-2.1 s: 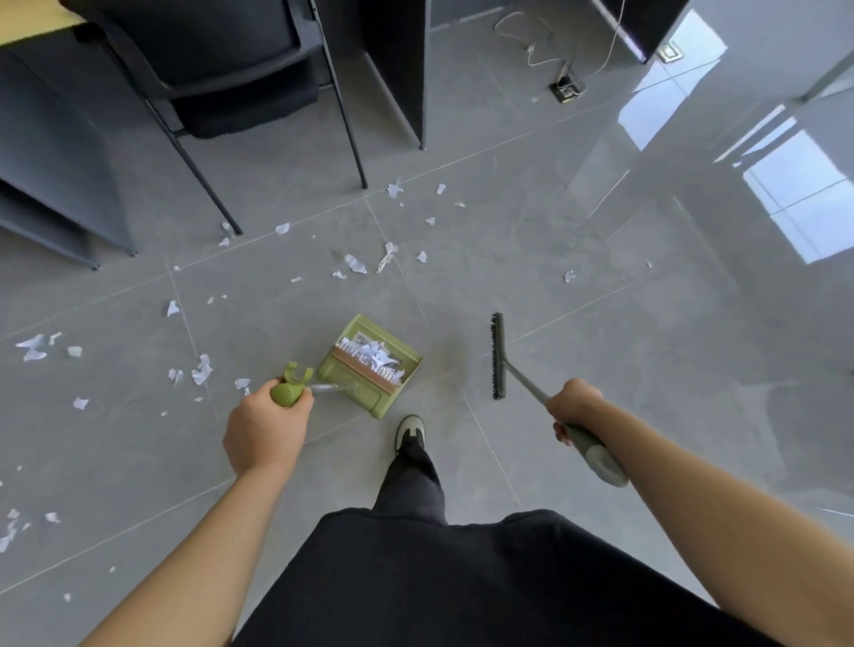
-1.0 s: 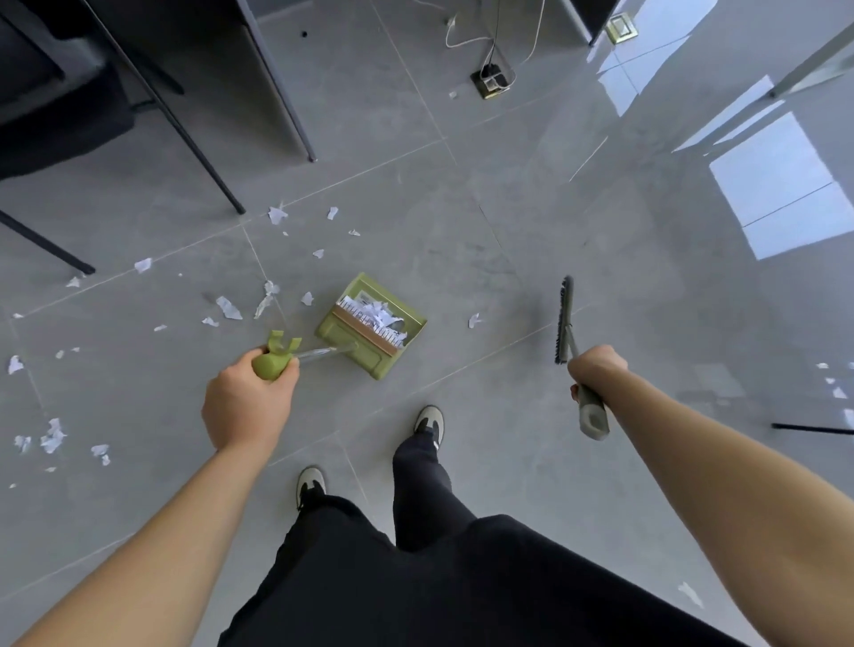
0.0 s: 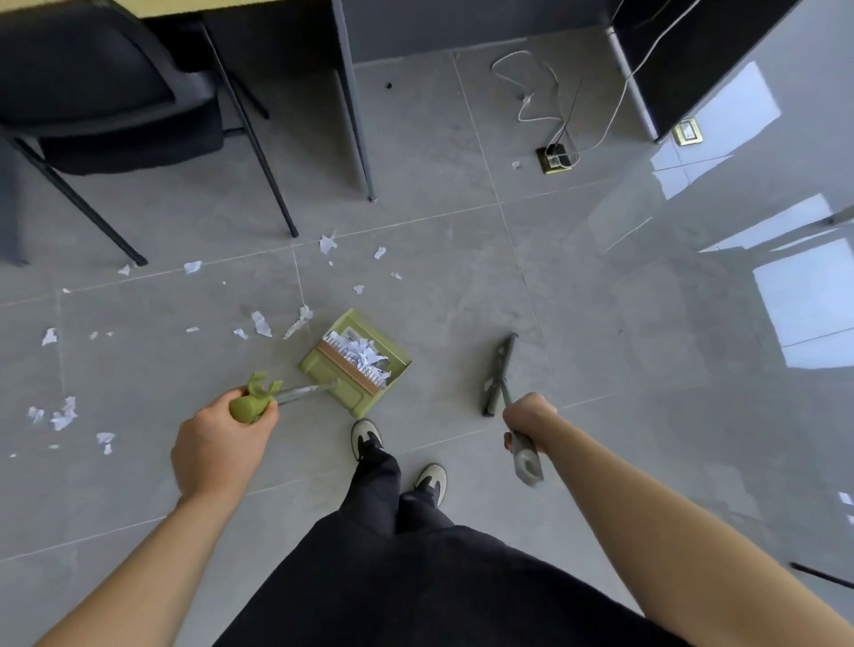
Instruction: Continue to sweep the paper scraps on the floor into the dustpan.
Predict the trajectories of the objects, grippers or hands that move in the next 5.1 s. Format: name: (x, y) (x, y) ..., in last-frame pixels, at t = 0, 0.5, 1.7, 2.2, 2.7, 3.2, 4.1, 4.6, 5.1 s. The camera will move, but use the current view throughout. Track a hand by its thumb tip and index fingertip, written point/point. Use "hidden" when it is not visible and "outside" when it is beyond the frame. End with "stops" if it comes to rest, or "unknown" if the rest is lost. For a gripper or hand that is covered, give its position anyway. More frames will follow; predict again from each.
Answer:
green long-handled dustpan: (352, 364) (231, 362) (182, 325) (179, 335) (168, 344) (131, 373) outside outside outside
grey broom: (504, 390) (350, 333) (318, 240) (257, 256) (286, 190) (254, 248) (166, 375) (80, 448) (42, 400)
white paper scraps: (296, 321) (296, 321) (296, 321) (203, 284) (313, 345) (313, 345) (313, 345) (34, 431) (147, 379)
left hand: (270, 401)/(258, 407) (149, 420)/(144, 428) (101, 403)/(99, 418) (106, 423)/(104, 434) (102, 439)/(106, 454) (63, 475)/(69, 492) outside outside outside
right hand: (515, 421)/(512, 426) (379, 351)/(374, 354) (345, 253)/(343, 256) (297, 251)/(294, 254) (307, 194)/(307, 197) (281, 245)/(282, 249) (193, 385)/(183, 389) (107, 459)/(98, 455) (87, 396)/(79, 399)

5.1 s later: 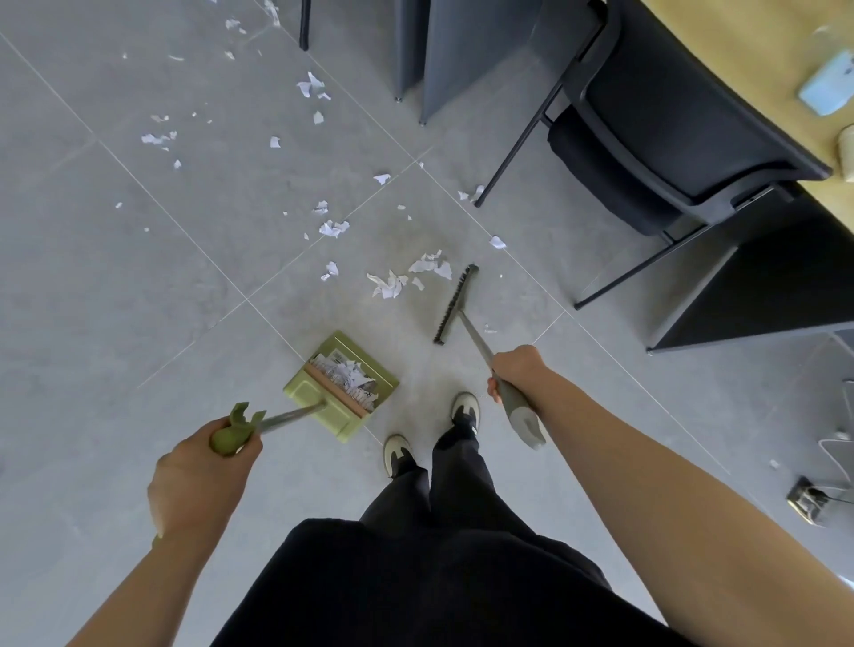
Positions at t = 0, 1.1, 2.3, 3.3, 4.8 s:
green long-handled dustpan: (339, 387) (383, 251) (382, 183) (335, 117) (301, 238)
grey broom: (476, 339) (512, 209) (485, 134) (454, 100) (412, 210)
white paper scraps: (404, 277) (404, 277) (404, 277) (404, 277) (375, 202)
left hand: (253, 427)/(249, 434) (312, 288)/(305, 296) (302, 224)/(297, 238) (262, 148)/(258, 159) (233, 289)/(231, 298)
right hand: (500, 373)/(496, 369) (536, 240)/(533, 244) (514, 154)/(514, 155) (476, 120)/(476, 124) (420, 240)/(422, 242)

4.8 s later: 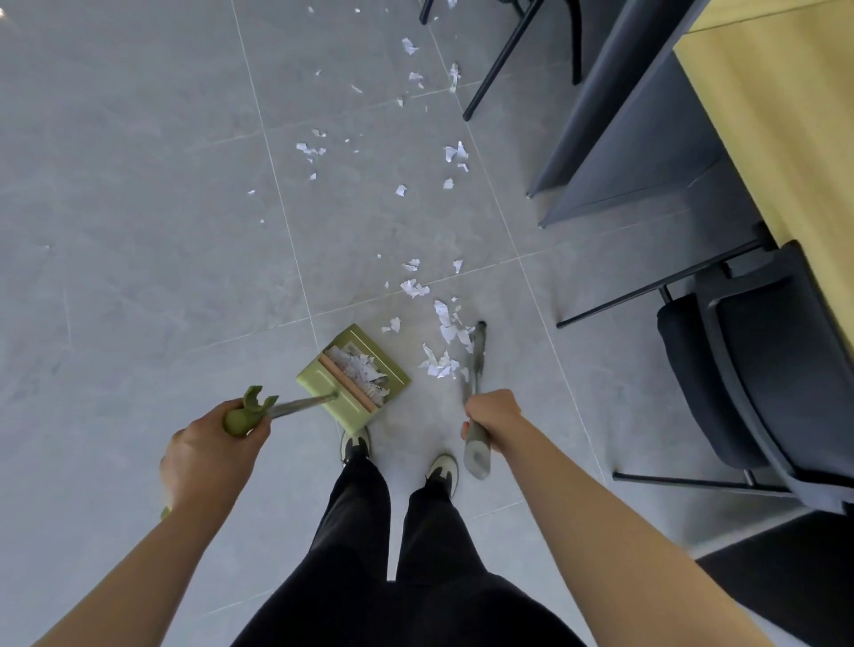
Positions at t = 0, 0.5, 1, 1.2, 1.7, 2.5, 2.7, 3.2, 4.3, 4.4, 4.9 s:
green long-handled dustpan: (351, 380) (274, 352) (278, 328) (291, 320) (295, 315) (272, 337) (265, 338) (224, 343) (130, 300) (139, 286) (191, 198)
grey broom: (474, 378) (396, 343) (446, 313) (447, 292) (421, 309) (348, 361) (350, 355) (339, 351) (294, 317) (302, 296) (346, 177)
white paper scraps: (446, 340) (381, 296) (376, 280) (376, 280) (370, 281) (302, 333) (299, 334) (261, 336) (168, 299) (174, 287) (215, 214)
left hand: (264, 414)/(258, 421) (190, 372)/(187, 379) (197, 349)/(194, 357) (207, 339)/(202, 350) (218, 328)/(213, 337) (207, 359)/(205, 371) (204, 365)/(203, 376) (152, 382)/(151, 389) (41, 347)/(42, 351) (45, 336)/(46, 346) (108, 243)/(108, 251)
right hand: (467, 413)/(469, 412) (402, 377)/(405, 371) (450, 341)/(449, 341) (450, 316)/(455, 319) (439, 346)/(443, 347) (387, 410)/(386, 412) (386, 404)/(385, 405) (369, 397)/(365, 401) (331, 338)/(332, 342) (343, 318)/(342, 321) (380, 193)/(381, 199)

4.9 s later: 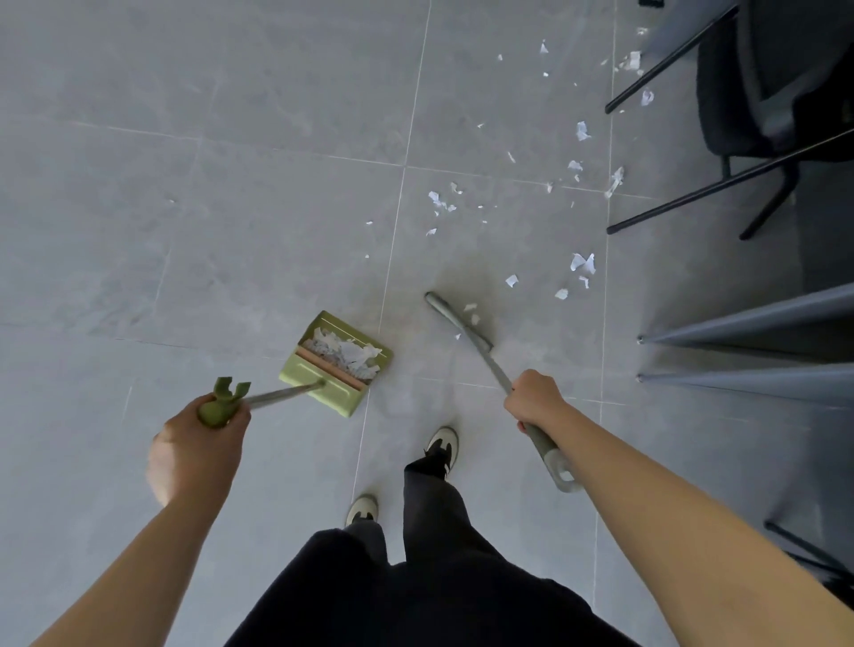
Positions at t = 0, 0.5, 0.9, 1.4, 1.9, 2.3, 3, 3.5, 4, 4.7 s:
green long-handled dustpan: (334, 365) (377, 313) (379, 278) (385, 229) (393, 197) (433, 184) (545, 151) (526, 141) (411, 138) (266, 146)
grey broom: (490, 363) (501, 352) (538, 301) (546, 293) (515, 246) (589, 251) (670, 250) (641, 200) (530, 165) (391, 160)
white paper scraps: (344, 354) (383, 306) (386, 278) (397, 239) (402, 211) (435, 203) (531, 175) (513, 165) (416, 162) (287, 167)
left hand: (239, 408)/(236, 416) (287, 346)/(283, 353) (290, 296)/(286, 301) (301, 232)/(297, 232) (314, 194)/(309, 198) (359, 174)/(355, 176) (465, 137)/(459, 139) (446, 140)/(440, 142) (324, 143)/(318, 145) (177, 159)/(173, 158)
right hand: (520, 404)/(518, 407) (548, 393)/(545, 398) (555, 349)/(553, 353) (545, 330)/(542, 326) (523, 280)/(527, 272) (585, 289)/(585, 282) (667, 278)/(678, 268) (650, 231)/(650, 228) (541, 193)/(543, 185) (430, 182)/(426, 192)

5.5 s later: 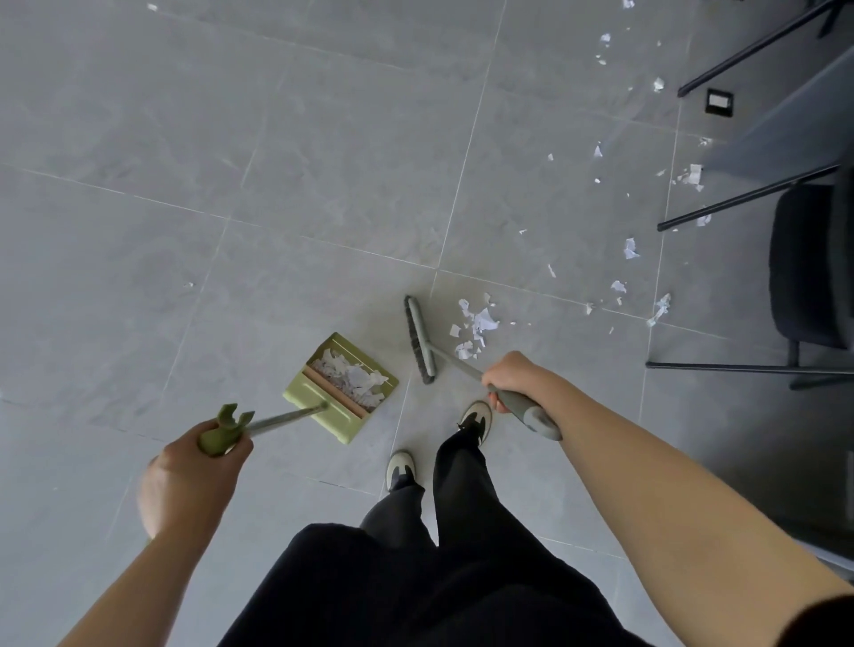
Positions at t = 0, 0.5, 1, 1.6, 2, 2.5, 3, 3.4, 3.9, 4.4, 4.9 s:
green long-handled dustpan: (339, 390) (438, 326) (495, 289) (481, 269) (473, 268) (468, 263) (465, 262) (476, 250) (494, 213) (552, 176) (651, 136)
grey broom: (454, 360) (558, 321) (641, 314) (579, 316) (590, 326) (544, 322) (513, 315) (525, 300) (561, 267) (645, 262) (763, 253)
white paper scraps: (351, 378) (451, 318) (510, 284) (494, 268) (486, 267) (484, 262) (481, 259) (490, 247) (511, 212) (565, 175) (663, 133)
left hand: (242, 437)/(237, 433) (356, 356)/(354, 354) (425, 301)/(421, 298) (416, 262)/(412, 264) (414, 258)/(409, 262) (413, 253)/(410, 255) (421, 247)/(412, 256) (423, 243)/(418, 252) (440, 210)/(434, 218) (493, 169)/(492, 173) (586, 122)/(575, 130)
right hand: (496, 391)/(489, 396) (599, 353)/(598, 348) (662, 347)/(658, 350) (617, 368)/(611, 372) (606, 377)/(599, 383) (559, 368)/(550, 373) (539, 360)/(530, 362) (556, 356)/(548, 354) (596, 330)/(582, 332) (671, 314)/(655, 320) (769, 286)/(771, 277)

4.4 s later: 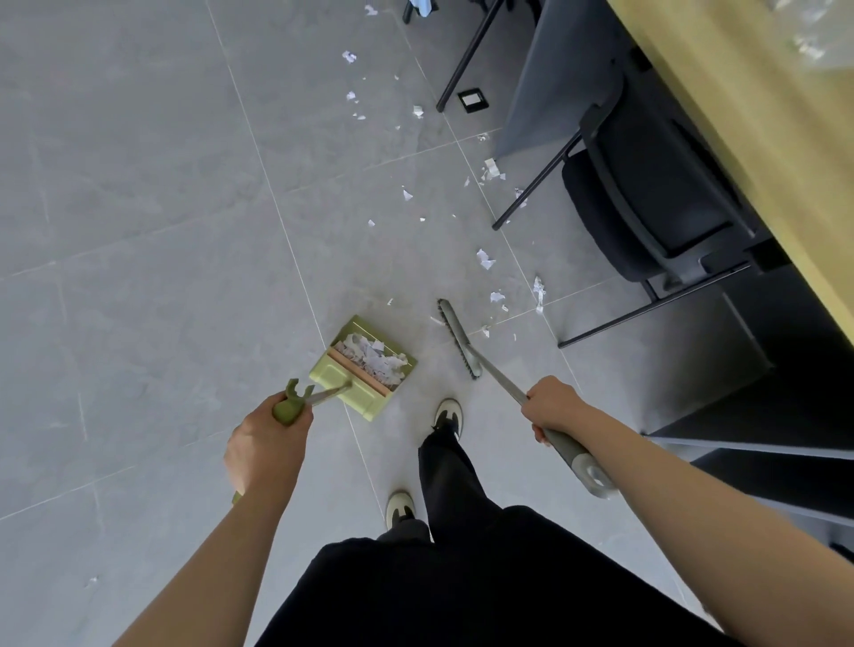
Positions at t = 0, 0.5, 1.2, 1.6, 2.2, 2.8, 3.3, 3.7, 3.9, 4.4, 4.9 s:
green long-handled dustpan: (362, 368) (424, 269) (435, 214) (383, 217) (308, 219) (297, 229) (299, 234) (302, 236) (304, 236) (309, 237) (312, 236)
grey broom: (491, 370) (573, 292) (566, 263) (502, 272) (473, 284) (421, 273) (416, 245) (410, 235) (394, 242) (424, 243) (386, 261)
white paper scraps: (372, 359) (431, 260) (442, 206) (392, 208) (319, 211) (309, 223) (311, 228) (313, 231) (315, 230) (320, 231) (324, 231)
left hand: (302, 404)/(303, 410) (358, 302)/(355, 313) (370, 248)/(367, 262) (313, 244)/(310, 256) (241, 238)/(238, 239) (219, 248)/(219, 253) (235, 253)/(230, 259) (239, 251)/(238, 256) (243, 248)/(241, 254) stops
right hand: (540, 412)/(532, 417) (594, 318)/(591, 311) (580, 287)/(581, 289) (525, 301)/(524, 301) (490, 316)/(485, 307) (434, 305)/(431, 308) (439, 275)/(434, 283) (433, 262)/(430, 268) (431, 270)/(426, 275) (448, 274)/(445, 280) (425, 288)/(418, 296)

